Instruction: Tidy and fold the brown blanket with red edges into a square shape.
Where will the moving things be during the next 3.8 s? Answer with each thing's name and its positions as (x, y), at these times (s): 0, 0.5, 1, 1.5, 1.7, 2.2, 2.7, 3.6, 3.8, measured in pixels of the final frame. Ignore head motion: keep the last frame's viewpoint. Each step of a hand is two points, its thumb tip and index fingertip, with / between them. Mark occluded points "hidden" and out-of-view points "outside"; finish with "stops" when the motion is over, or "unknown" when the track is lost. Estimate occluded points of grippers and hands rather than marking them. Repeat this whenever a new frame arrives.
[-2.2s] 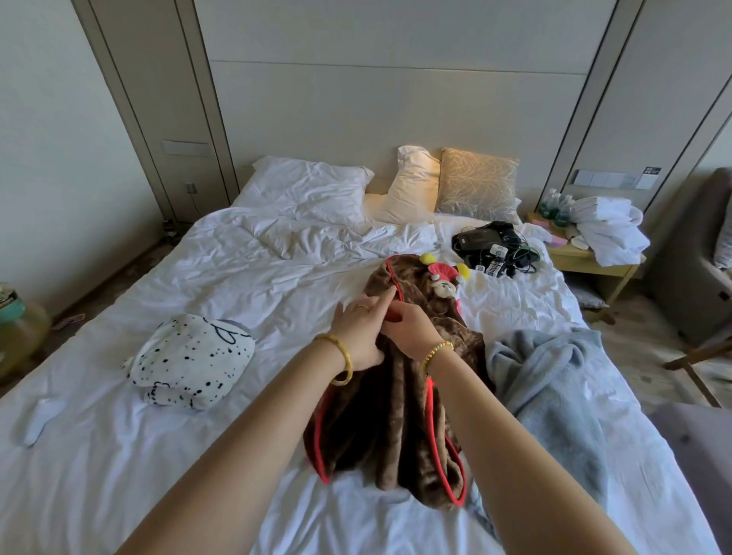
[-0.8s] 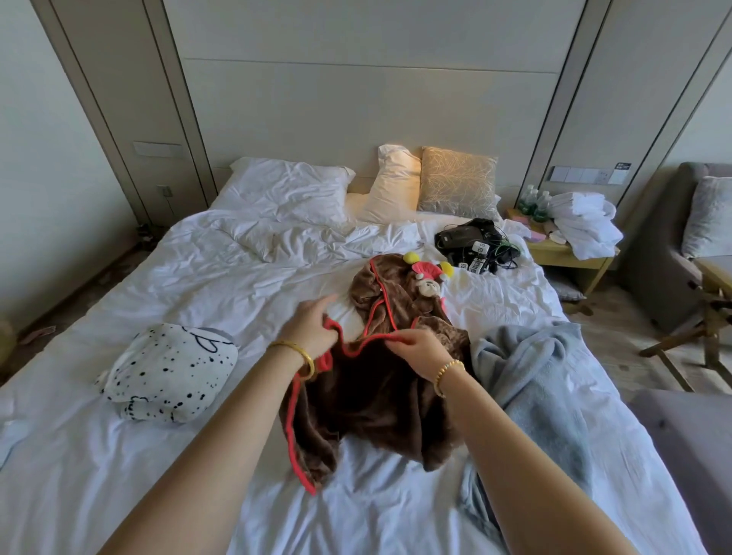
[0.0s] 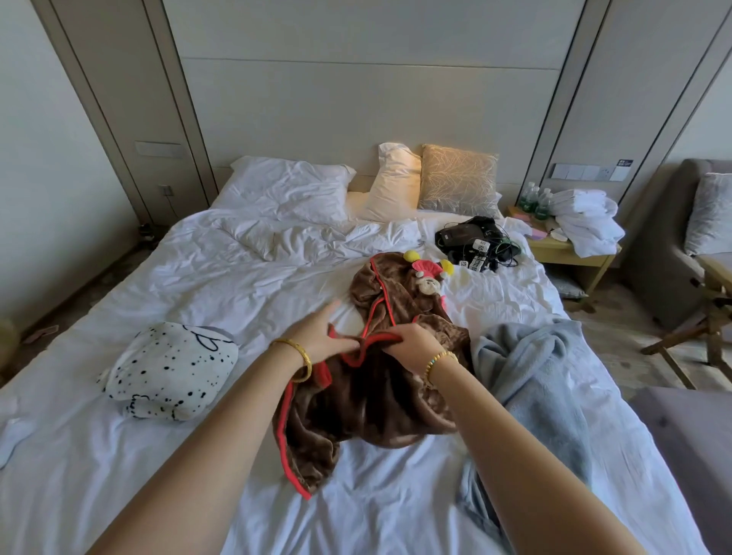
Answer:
brown blanket with red edges: (380, 372) (375, 362) (338, 393) (236, 449) (257, 458) (241, 462) (245, 469) (299, 445) (283, 396)
left hand: (356, 342)/(338, 301) (326, 306)/(346, 295) (346, 367)/(347, 365) (231, 497)/(237, 489) (209, 477)/(209, 474) (213, 495)/(224, 469) (245, 542)/(281, 467) (194, 464)/(198, 466) (214, 315)/(231, 307)
right hand: (383, 343)/(384, 351) (396, 389)/(406, 376) (322, 387)/(325, 377) (260, 384)/(237, 378) (269, 443)/(294, 428) (255, 481)/(261, 449) (283, 434)/(255, 440) outside/(350, 544) (349, 347)/(351, 334)

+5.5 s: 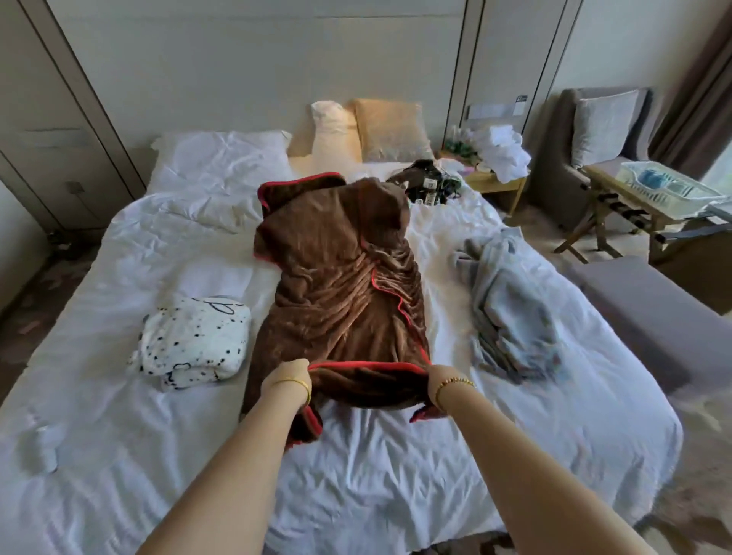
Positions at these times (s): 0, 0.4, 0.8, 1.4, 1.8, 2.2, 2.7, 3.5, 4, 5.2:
brown blanket with red edges: (341, 303) (343, 321) (333, 321) (315, 326) (313, 333) (323, 325) (321, 322) (316, 337) (315, 338) (326, 343)
left hand: (303, 374)/(303, 371) (322, 373)/(301, 345) (305, 360)/(327, 344) (296, 334)/(289, 350) (230, 323)/(246, 308) (316, 331)/(306, 317) (347, 369)/(356, 333) (311, 398)/(318, 375) (316, 364)/(326, 366) (339, 378)/(343, 347)
right hand: (412, 384)/(419, 379) (419, 384)/(410, 355) (360, 367)/(340, 351) (314, 347)/(323, 368) (328, 344)/(313, 339) (305, 369)/(296, 362) (330, 337)/(331, 336) (339, 325)/(338, 336) (317, 389)/(315, 389) (364, 340)/(357, 329)

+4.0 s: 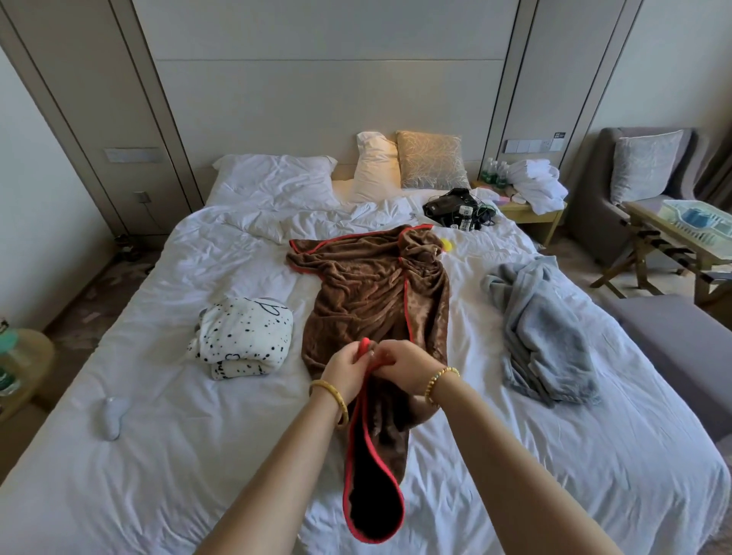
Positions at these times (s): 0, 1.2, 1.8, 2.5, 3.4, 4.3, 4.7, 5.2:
brown blanket with red edges: (372, 326) (380, 332) (382, 329) (385, 327) (395, 310) (386, 311) (381, 321) (409, 182)
left hand: (371, 350)/(378, 352) (390, 363)/(394, 338) (397, 361)/(398, 332) (399, 326)/(399, 320) (379, 316)/(377, 295) (343, 309)/(347, 310) (342, 388)/(333, 381) (356, 122)/(357, 99)
right hand: (372, 370)/(369, 370) (415, 332)/(407, 323) (394, 338)/(383, 334) (409, 333)/(399, 320) (434, 300)/(432, 309) (423, 345)/(421, 346) (454, 371)/(453, 376) (466, 121)/(474, 81)

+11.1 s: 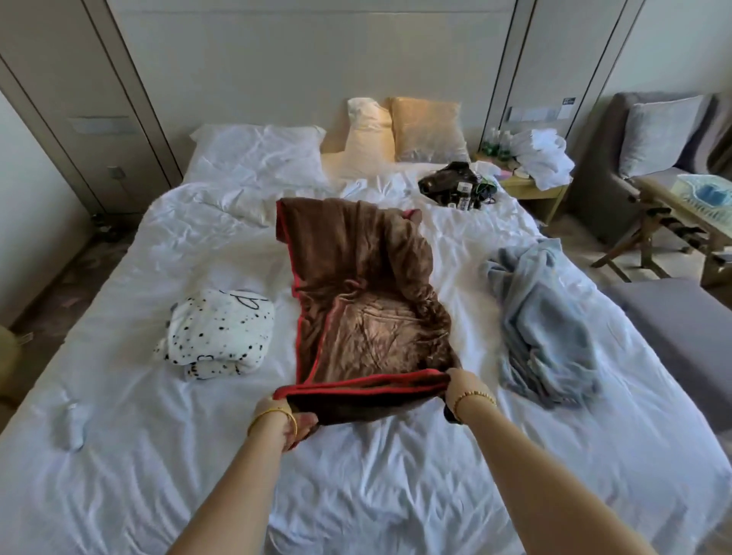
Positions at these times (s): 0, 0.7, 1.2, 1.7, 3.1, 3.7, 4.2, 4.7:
brown blanket with red edges: (366, 311) (380, 297) (380, 294) (379, 292) (379, 330) (374, 375) (400, 439) (399, 411)
left hand: (296, 410)/(298, 416) (380, 318)/(385, 302) (363, 281)/(363, 281) (373, 285)/(379, 276) (274, 352)/(273, 352) (221, 526)/(214, 521) outside outside
right hand: (450, 388)/(444, 385) (387, 302)/(379, 295) (377, 297)/(368, 304) (381, 277)/(368, 269) (463, 435)/(466, 437) (577, 503)/(558, 469) outside outside

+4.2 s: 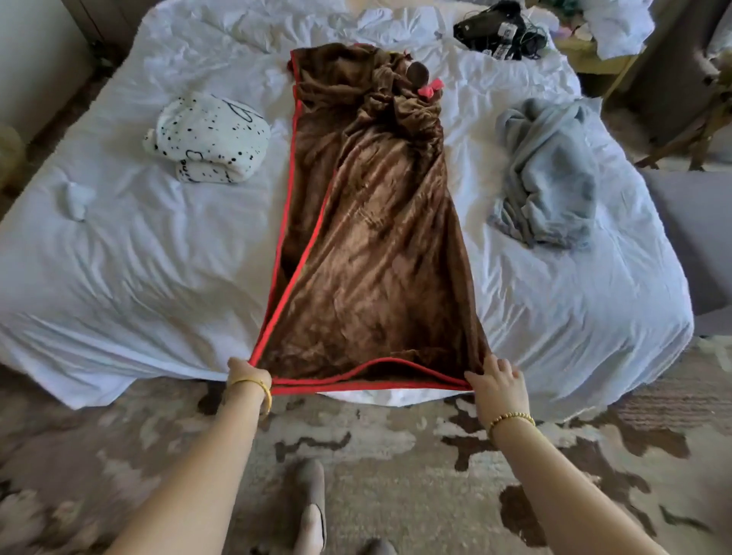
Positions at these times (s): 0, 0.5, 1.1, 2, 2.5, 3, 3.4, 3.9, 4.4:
brown blanket with red edges: (372, 229) (375, 201) (365, 174) (374, 150) (368, 147) (362, 157) (354, 151) (359, 142) (363, 137)
left hand: (253, 377)/(242, 367) (294, 369)/(282, 364) (286, 209)/(289, 211) (349, 149)/(347, 158) (316, 131)/(314, 135) (305, 180)/(293, 185) (278, 169)/(272, 172) (311, 125)/(297, 129) (311, 158)/(309, 163)
right hand: (479, 388)/(465, 370) (457, 390)/(441, 376) (367, 224)/(359, 220) (341, 181)/(351, 171) (318, 192)/(325, 188) (293, 205)/(302, 206) (283, 207)/(275, 206) (343, 139)/(349, 124) (348, 151)/(347, 155)

